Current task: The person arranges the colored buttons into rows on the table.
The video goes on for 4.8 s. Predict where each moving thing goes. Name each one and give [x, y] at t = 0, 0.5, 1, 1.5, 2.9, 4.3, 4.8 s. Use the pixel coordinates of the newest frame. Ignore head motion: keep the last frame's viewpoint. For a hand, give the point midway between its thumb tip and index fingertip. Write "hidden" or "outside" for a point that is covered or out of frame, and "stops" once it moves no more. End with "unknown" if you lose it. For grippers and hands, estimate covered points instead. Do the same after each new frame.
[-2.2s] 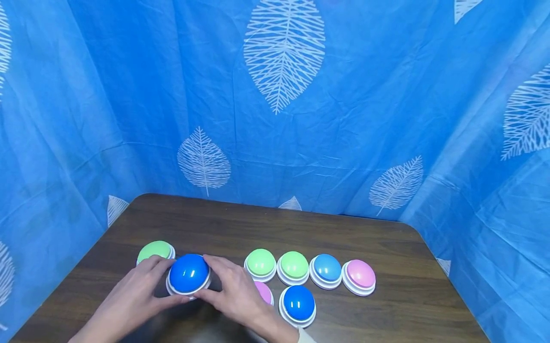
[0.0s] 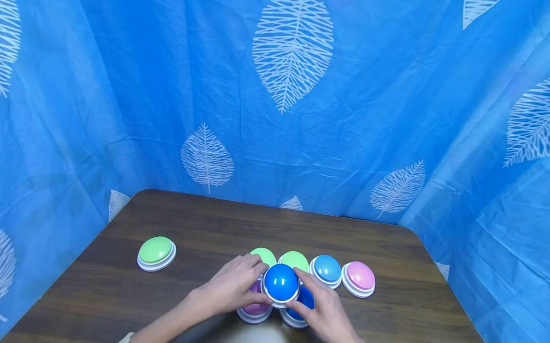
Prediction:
dark blue button with white base: [281, 285] [308, 289] [329, 296] [337, 304] stops
left hand: [271, 289] [298, 295] [321, 299] [327, 307] [323, 304] [257, 257] [227, 250]
right hand: [289, 286] [317, 294] [339, 302] [346, 311] [339, 308] [266, 258] [244, 251]

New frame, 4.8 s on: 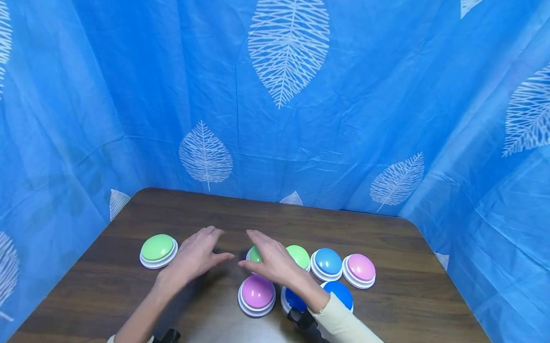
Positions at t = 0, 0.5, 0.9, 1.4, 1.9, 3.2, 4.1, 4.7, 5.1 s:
green button with white base: [158, 250] [158, 250] [158, 250] [158, 250] [158, 250] [157, 249] [157, 246] [172, 237] [184, 237]
left hand: [228, 247] [198, 246] [172, 250] [153, 259] [150, 263] [152, 259] [154, 255] [170, 247] [180, 247]
right hand: [244, 247] [223, 253] [203, 256] [183, 259] [176, 262] [168, 253] [166, 250] [181, 240] [192, 240]

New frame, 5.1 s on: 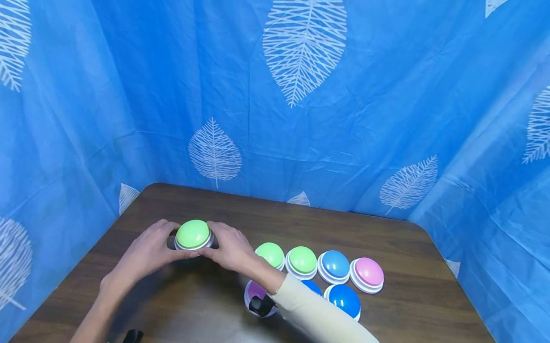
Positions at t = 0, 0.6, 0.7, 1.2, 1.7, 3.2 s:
green button with white base: [193, 235] [216, 237] [220, 237] [240, 236] [263, 238] [335, 274]
left hand: [189, 245] [212, 244] [216, 244] [236, 243] [259, 244] [330, 278]
right hand: [201, 238] [225, 239] [229, 239] [250, 239] [273, 242] [345, 279]

